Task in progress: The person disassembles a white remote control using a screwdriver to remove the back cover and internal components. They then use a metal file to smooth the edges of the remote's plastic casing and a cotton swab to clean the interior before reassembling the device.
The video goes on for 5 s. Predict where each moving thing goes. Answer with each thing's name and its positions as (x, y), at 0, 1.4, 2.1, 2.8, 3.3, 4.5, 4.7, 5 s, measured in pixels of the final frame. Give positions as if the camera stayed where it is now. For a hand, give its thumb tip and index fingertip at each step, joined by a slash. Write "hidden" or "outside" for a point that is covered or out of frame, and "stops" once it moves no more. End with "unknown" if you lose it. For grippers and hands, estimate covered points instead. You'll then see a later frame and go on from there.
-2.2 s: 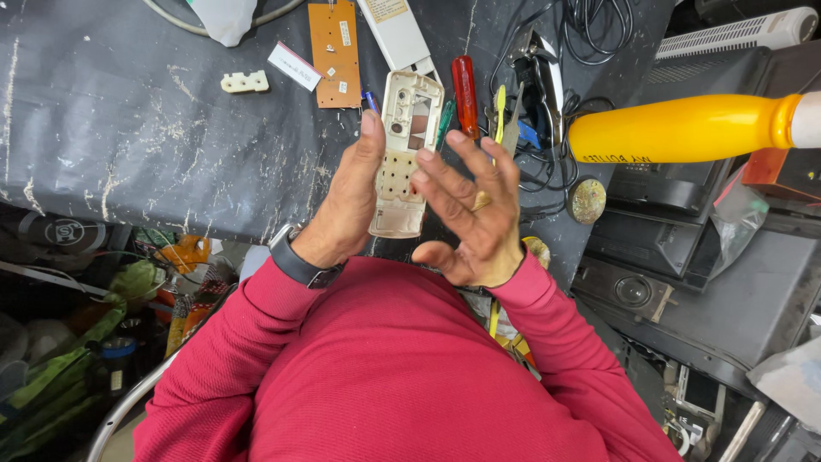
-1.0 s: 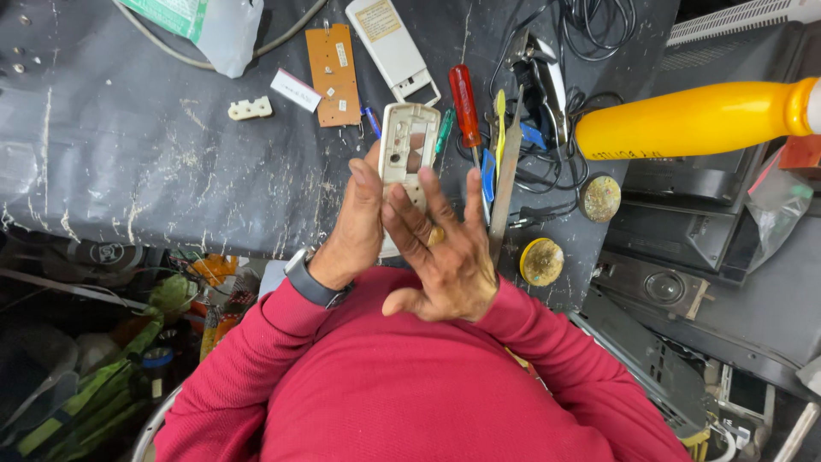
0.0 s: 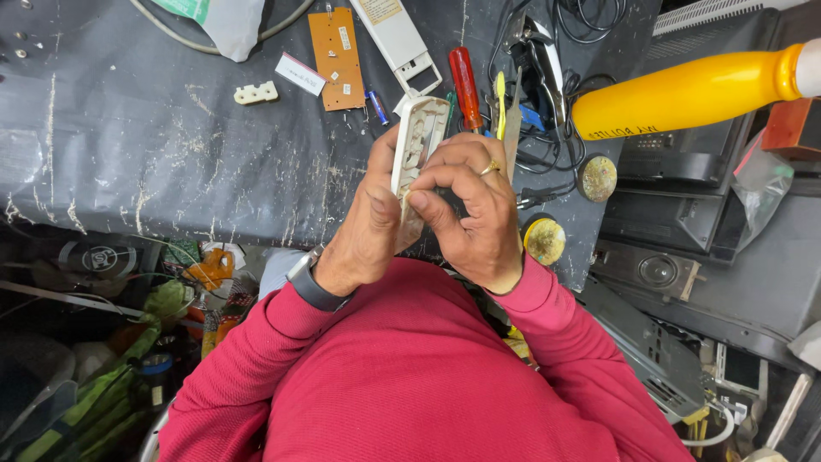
white remote front casing: (416, 164) (345, 204) (352, 207) (346, 208) (380, 161) (386, 148) stops
rubber keypad with orange buttons: (405, 203) (343, 211) (350, 214) (351, 198) (362, 183) (375, 177) stops
left hand: (380, 202)/(417, 115) (329, 212)/(317, 193) (338, 217)/(330, 199) (351, 230)/(335, 198) (385, 220)/(340, 137) (402, 217)/(354, 137) (400, 223)/(360, 140) (399, 221)/(360, 132)
right hand: (410, 194)/(421, 182) (356, 216)/(358, 194) (359, 218)/(361, 200) (372, 214)/(366, 196) (399, 188)/(423, 147) (402, 192)/(426, 162) (398, 190)/(413, 159) (397, 186)/(414, 165)

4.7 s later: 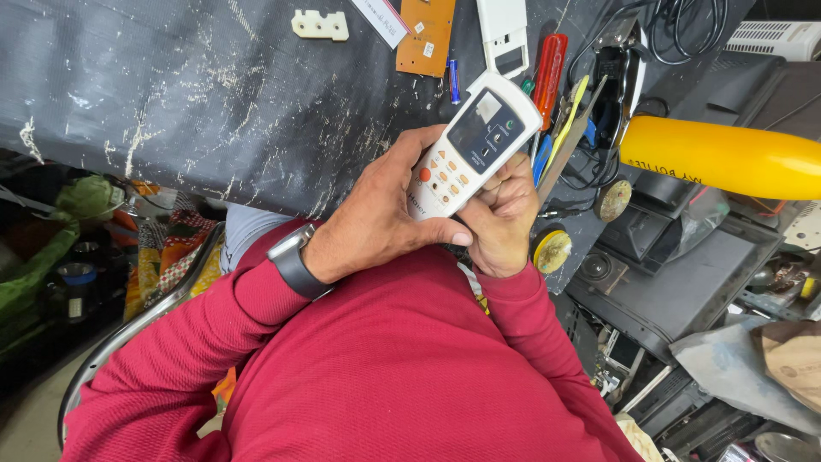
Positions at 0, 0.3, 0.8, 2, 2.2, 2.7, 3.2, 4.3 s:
white remote front casing: (470, 146) (465, 145) (463, 133) (443, 128) (456, 133) (466, 142) (441, 147) (453, 155)
rubber keypad with orange buttons: (444, 175) (439, 176) (439, 165) (434, 154) (441, 159) (451, 167) (458, 173) (467, 184)
left hand: (466, 244)/(448, 130) (463, 238)/(449, 119) (464, 217)/(453, 108) (419, 164)/(461, 147) (414, 138)/(456, 164) (446, 158)/(443, 148) (458, 175)/(472, 110) (453, 134)/(506, 138)
right hand: (456, 190)/(486, 162) (456, 184)/(481, 167) (466, 189)/(500, 178) (494, 175)/(498, 156) (482, 170)/(504, 141) (454, 183)/(450, 158) (443, 197)/(486, 169) (461, 240)/(514, 189)

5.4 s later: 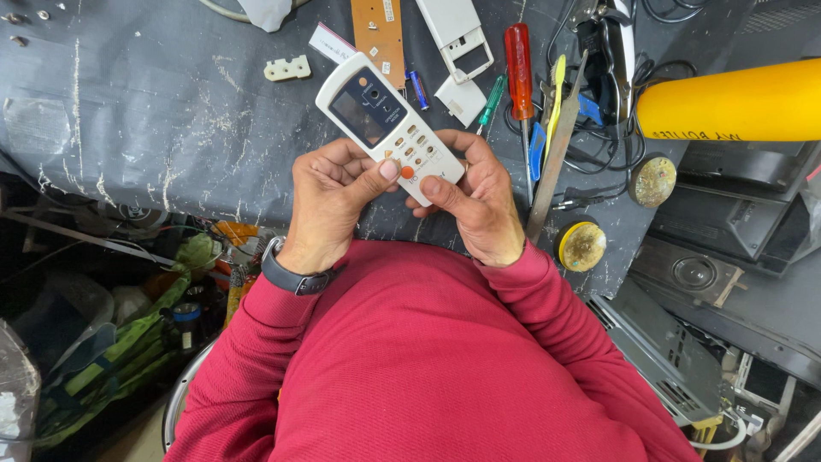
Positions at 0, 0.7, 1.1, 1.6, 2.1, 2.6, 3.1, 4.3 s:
white remote front casing: (389, 130) (403, 136) (400, 131) (404, 134) (401, 133) (406, 138) stops
rubber keypad with orange buttons: (409, 151) (427, 156) (425, 156) (429, 157) (424, 159) (431, 160) (424, 160) (433, 162)
left hand: (392, 166)/(393, 147) (402, 170)/(409, 164) (398, 166)/(403, 160) (402, 171)/(406, 163) (399, 168)/(402, 158) (406, 176)/(411, 164) (400, 169)/(403, 163) (413, 186)/(398, 128)
right hand: (429, 179)/(433, 138) (429, 179)/(435, 140) (428, 183)/(434, 138) (429, 180)/(435, 140) (433, 184)/(433, 140) (434, 179)/(438, 139) (437, 188)/(437, 138) (478, 169)/(454, 133)

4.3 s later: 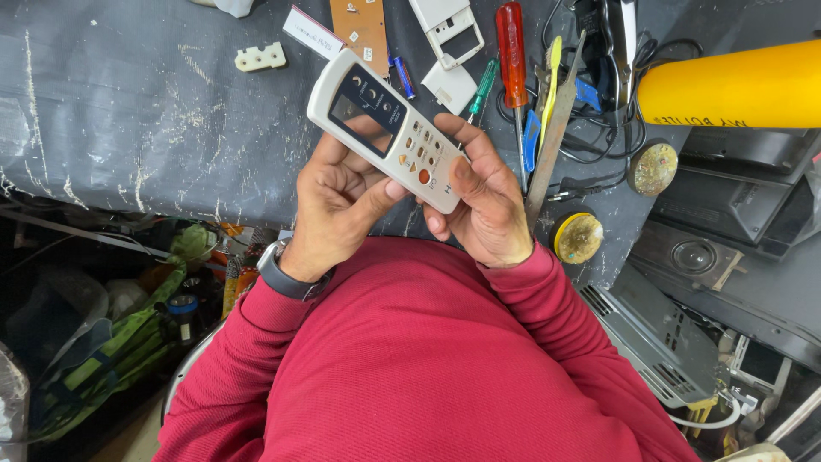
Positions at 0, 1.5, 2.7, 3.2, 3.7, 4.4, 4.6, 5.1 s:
white remote front casing: (389, 132) (385, 168) (419, 223) (430, 213) (456, 197) (444, 205) (440, 198) (482, 267)
rubber keypad with orange buttons: (419, 151) (331, 132) stops
yellow-handled soldering iron: hidden hidden hidden hidden (543, 312) (493, 305) (491, 290) (776, 415)
left hand: (398, 180)/(379, 118) (351, 230)/(408, 119) (409, 229)/(459, 173) (376, 207)/(429, 136) (443, 166)/(468, 143) (428, 201)/(466, 184) (419, 191)/(449, 171) (545, 355)/(572, 309)
right hand: (465, 160)/(440, 121) (423, 220)/(446, 184) (495, 239)/(478, 242) (540, 308)/(513, 321) (530, 317)/(530, 309) (494, 317)/(507, 297) (493, 302)/(505, 283) (791, 453)/(750, 418)

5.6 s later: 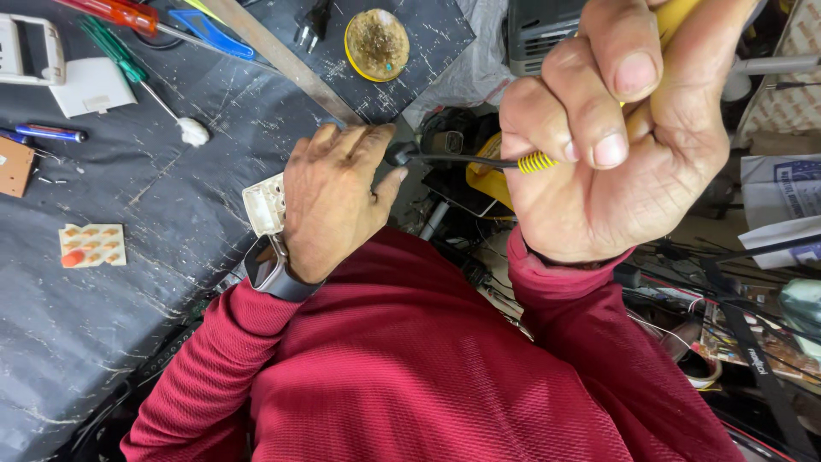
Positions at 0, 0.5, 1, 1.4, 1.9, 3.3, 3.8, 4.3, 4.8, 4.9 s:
white remote front casing: (269, 205) (256, 202) (148, 223) (113, 230) (124, 234) (108, 288) (96, 301) (140, 273) (123, 266) (127, 256)
yellow-handled soldering iron: (673, 19) (674, 89) (470, 139) (467, 120) (457, 134) hidden hidden hidden hidden hidden
left hand: (401, 173)/(390, 138) (373, 191)/(357, 145) (65, 224)/(54, 184) outside/(0, 190) (1, 279)/(31, 208) outside/(2, 269) (19, 350)/(26, 259) (65, 323)/(59, 245) (34, 314)/(44, 234) (50, 305)/(47, 227)
right hand: (709, 53)/(660, 63) (717, 84)/(669, 90) (465, 146)/(470, 138) (460, 135)/(470, 131) (453, 145)/(466, 138) (348, 212)/(364, 192) (221, 258)/(200, 251) (219, 256)/(214, 257) (223, 246)/(197, 252) (218, 245)/(200, 248)

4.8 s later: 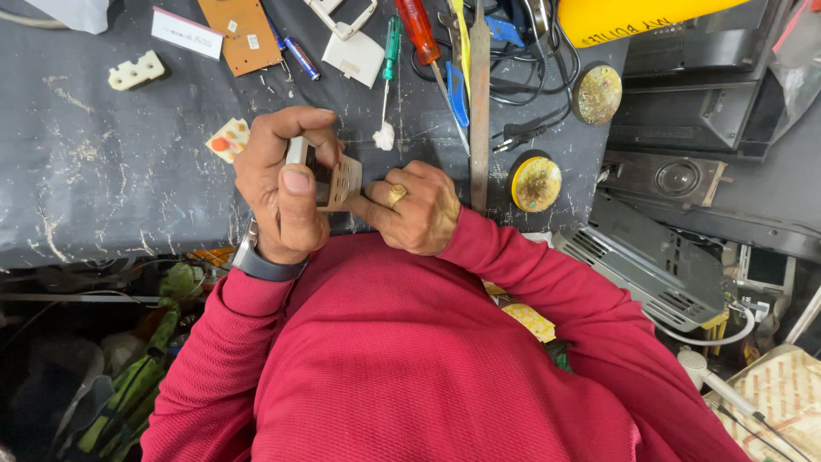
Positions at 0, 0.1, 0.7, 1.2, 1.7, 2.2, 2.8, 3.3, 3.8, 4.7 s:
white remote front casing: (326, 175) (335, 171) (286, 173) (279, 164) (304, 169) (294, 151) (301, 167) (291, 153) (305, 165) (345, 156)
left hand: (304, 171)/(327, 120) (316, 173)/(335, 119) (242, 169)/(265, 101) (202, 139)/(241, 83) (238, 159)/(268, 97) (187, 101)/(241, 69) (249, 133)/(276, 105) (147, 86)/(234, 71) (170, 75)/(257, 71) (253, 130)/(293, 139)
right hand: (369, 211)/(354, 202) (367, 208)/(356, 200) (392, 167)/(401, 162) (368, 185)/(368, 180) (343, 201)/(337, 200) (356, 171)/(363, 167) (342, 191)/(346, 181) (347, 226)/(346, 165) (339, 259)/(358, 174) (459, 139)/(414, 163)

